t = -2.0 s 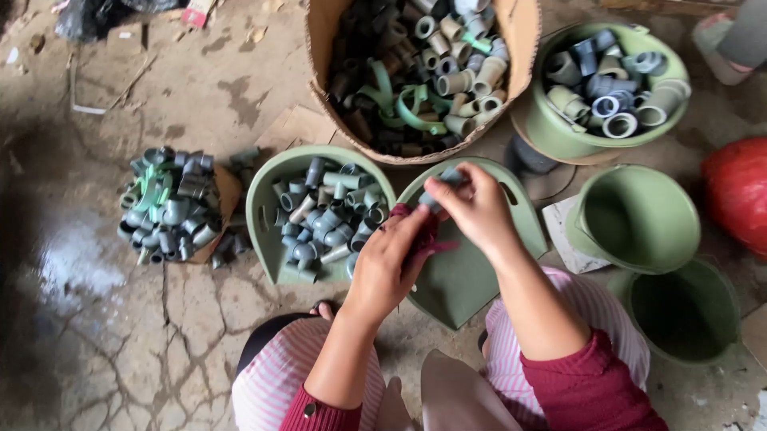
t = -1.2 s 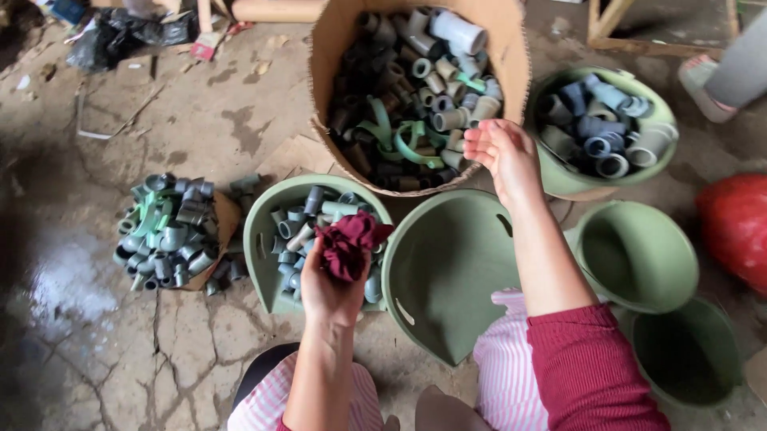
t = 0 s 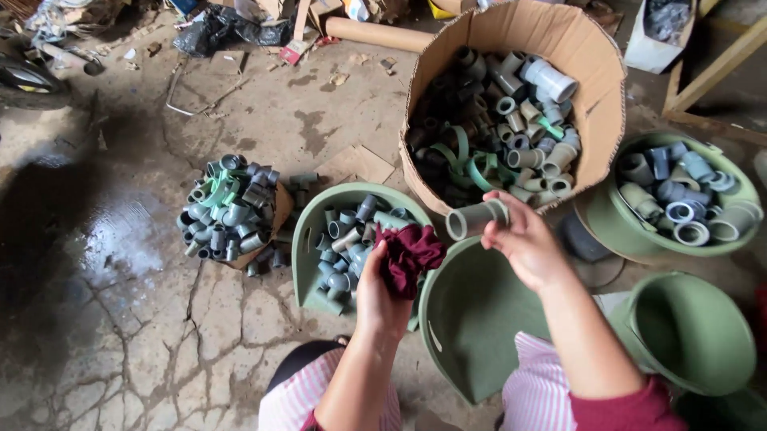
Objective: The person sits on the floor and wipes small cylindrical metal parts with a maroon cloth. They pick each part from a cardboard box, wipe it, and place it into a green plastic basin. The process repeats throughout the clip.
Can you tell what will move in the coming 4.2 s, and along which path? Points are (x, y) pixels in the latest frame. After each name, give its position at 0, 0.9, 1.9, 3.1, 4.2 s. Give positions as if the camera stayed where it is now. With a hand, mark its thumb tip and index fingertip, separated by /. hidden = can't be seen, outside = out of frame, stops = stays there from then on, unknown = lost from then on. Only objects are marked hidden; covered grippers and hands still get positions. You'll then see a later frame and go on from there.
maroon cloth: (410, 255) (409, 262) (394, 260) (440, 249) (420, 279)
beige threaded pipe coupling: (477, 219) (446, 278) (453, 281) (445, 289) (437, 263)
left hand: (388, 238)/(394, 233) (411, 260)/(389, 232) (368, 244)/(377, 238) (424, 250)/(456, 236) (425, 256)/(442, 271)
right hand: (487, 227)/(490, 197) (442, 292)/(456, 264) (444, 297)/(452, 264) (456, 290)/(444, 298) (436, 303)/(452, 241)

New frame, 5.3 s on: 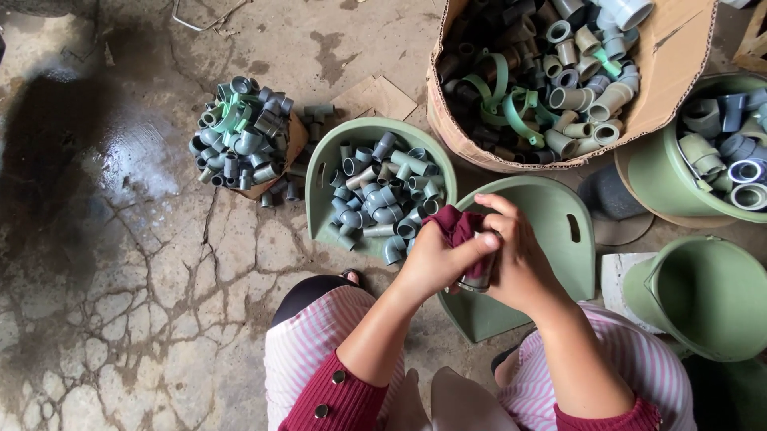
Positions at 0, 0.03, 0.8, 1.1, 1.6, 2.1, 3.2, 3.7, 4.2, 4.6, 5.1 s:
maroon cloth: (458, 227) (456, 227) (446, 205) (462, 215) (444, 209) (435, 200) (450, 213) (441, 220) (484, 209) (504, 187) (449, 139)
beige threaded pipe coupling: (477, 268) (480, 263) (501, 223) (493, 240) (487, 233) (480, 224) (483, 217) (487, 247) (510, 210) (754, 143) (742, 134)
left hand: (500, 245)/(471, 246) (492, 234)/(465, 242) (472, 201)/(468, 180) (480, 226)/(482, 188) (463, 214)/(467, 193) (423, 181)/(433, 175) (464, 203)/(479, 206) (429, 207)/(435, 215) (485, 196)/(497, 190) (498, 175)/(500, 174) (436, 123)/(440, 132)
right hand: (464, 255)/(484, 230) (460, 272)/(484, 230) (492, 234)/(505, 201) (511, 215)/(486, 240) (471, 246)/(496, 212) (468, 244)/(496, 197) (467, 241)/(508, 196) (482, 266)/(487, 206) (527, 232)/(518, 195) (766, 159)/outside (674, 96)/(712, 71)

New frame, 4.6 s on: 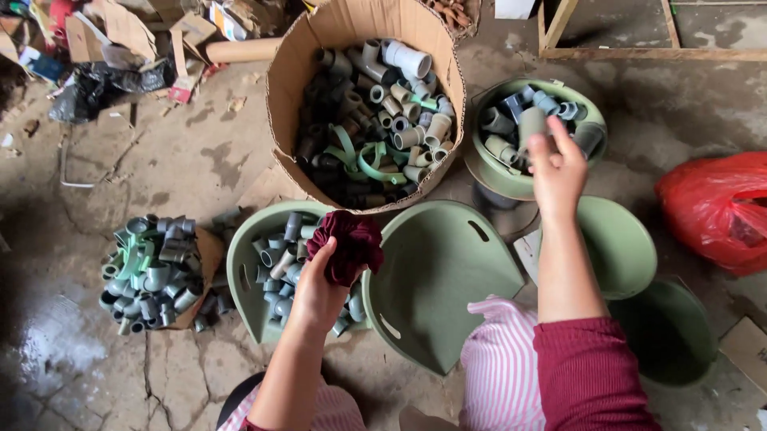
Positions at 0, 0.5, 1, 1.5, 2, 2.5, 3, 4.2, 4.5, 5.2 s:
maroon cloth: (348, 243) (297, 219) (289, 212) (296, 213) (300, 215) (302, 214) (287, 227) (323, 240) (311, 264) (338, 284)
small teal-gray pipe fitting: hidden hidden hidden hidden hidden hidden (290, 232) (323, 250) (322, 253) (318, 262)
left hand: (334, 237)/(343, 233) (278, 211)/(289, 215) (272, 205)/(284, 210) (279, 204)/(294, 210) (284, 208)/(296, 213) (287, 205)/(298, 210) (304, 220)/(309, 213) (323, 249)/(341, 239) (346, 263)/(321, 270) (318, 235)/(346, 242)
right hand: (535, 142)/(553, 123) (449, 124)/(457, 101) (383, 127)/(388, 117) (370, 137)/(375, 124) (368, 139)/(376, 122) (369, 141)/(384, 132) (335, 234)/(315, 210) (353, 260)/(350, 231) (348, 270)/(349, 290) (353, 277)/(357, 265)

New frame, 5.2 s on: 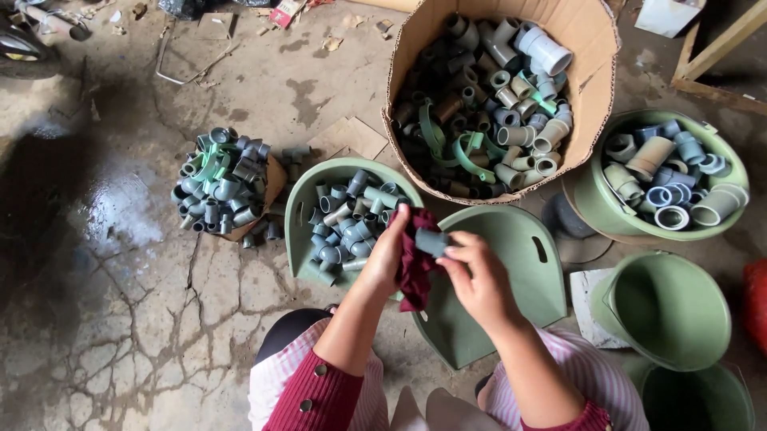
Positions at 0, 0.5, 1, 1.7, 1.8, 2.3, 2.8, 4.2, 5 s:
maroon cloth: (416, 261) (412, 231) (410, 227) (428, 271) (446, 276) (443, 239) (433, 232) (481, 219) (446, 235)
small teal-gray pipe fitting: (431, 242) (428, 232) (429, 257) (441, 257) (461, 250) (727, 199) (717, 172) (717, 172) hidden
left hand: (414, 208)/(433, 223) (415, 220)/(418, 209) (417, 220)/(408, 250) (447, 220)/(434, 230) (459, 221)/(453, 228) (438, 212)/(451, 214) (448, 232)/(438, 229) (462, 224)/(456, 209) (422, 261)/(410, 238)
right hand: (441, 261)/(449, 252) (428, 250)/(454, 245) (425, 267)/(439, 262) (447, 266)/(442, 247) (475, 255)/(469, 244) (687, 192)/(760, 191) (460, 220)/(437, 224) (455, 246)/(484, 214) (445, 219)/(445, 235)

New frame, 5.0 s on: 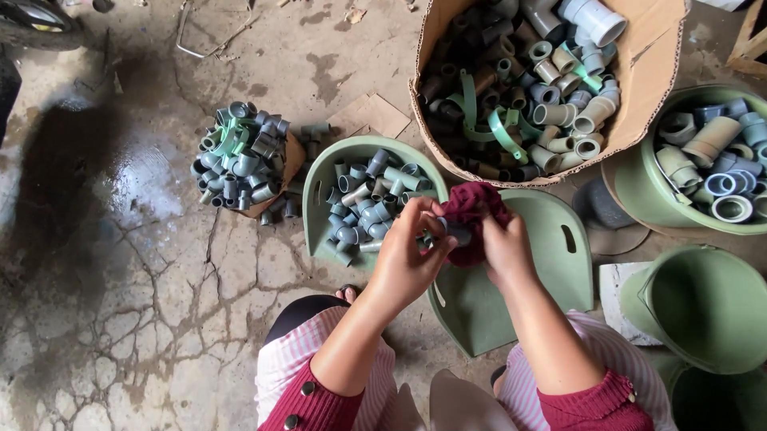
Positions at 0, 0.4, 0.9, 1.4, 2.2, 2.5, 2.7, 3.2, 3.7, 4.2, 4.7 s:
maroon cloth: (476, 215) (458, 226) (500, 212) (472, 221) (502, 255) (497, 222) (461, 234) (472, 273) (500, 249) (483, 222) (639, 245)
glossy blue pipe coupling: (453, 231) (434, 248) (462, 227) (432, 212) (433, 233) (430, 222) (427, 237) (439, 239) (452, 242) (459, 219) (711, 177)
left hand: (451, 241)/(439, 215) (437, 226)/(443, 219) (448, 221)/(453, 213) (426, 202)/(434, 198) (415, 225)/(445, 208) (422, 207)/(454, 219) (418, 201)/(452, 211) (455, 245)/(467, 207) (422, 219)/(457, 218) (442, 224)/(452, 195) (521, 247)/(523, 217)
right hand: (476, 198)/(474, 216) (421, 252)/(440, 223) (493, 205)/(495, 195) (459, 241)/(458, 228) (512, 236)/(497, 225) (511, 221)/(521, 180) (445, 251)/(450, 249) (446, 241)/(443, 253) (529, 230)/(501, 211) (479, 206)/(480, 216) outside/(731, 181)

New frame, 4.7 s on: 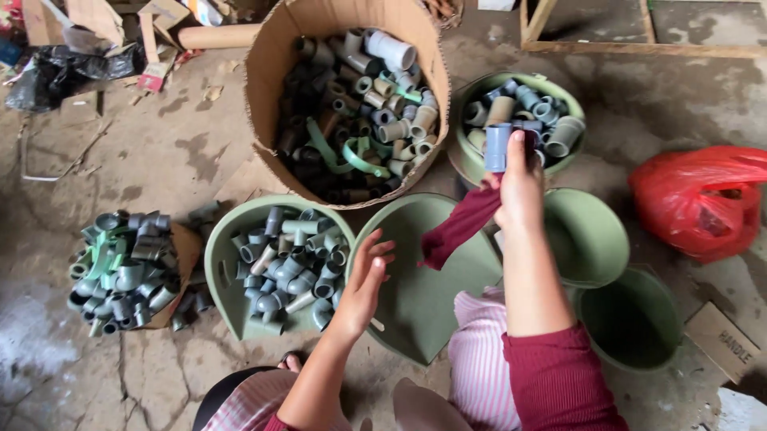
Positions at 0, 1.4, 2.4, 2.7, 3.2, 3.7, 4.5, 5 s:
maroon cloth: (467, 219) (392, 163) (357, 174) (333, 247) (335, 271) (353, 261) (354, 270) (317, 291)
glossy blue pipe coupling: (499, 147) (531, 113) stops
gray-green pipe adapter: hidden hidden (349, 193) (329, 256) (328, 264) (333, 245) (311, 249) (304, 243)
left hand: (378, 259)/(377, 231) (312, 175)/(313, 176) (344, 176)/(356, 179) (323, 239)/(334, 241) (316, 247)/(329, 246) (307, 242)/(323, 244) (287, 267)/(294, 254) (286, 264)/(301, 247)
right hand: (517, 126)/(503, 148) (389, 166)/(396, 159) (359, 189)/(352, 163) (340, 261)/(331, 245) (338, 280)/(340, 284) (350, 231)/(363, 199) (365, 216)/(328, 223) (302, 257)/(301, 251)

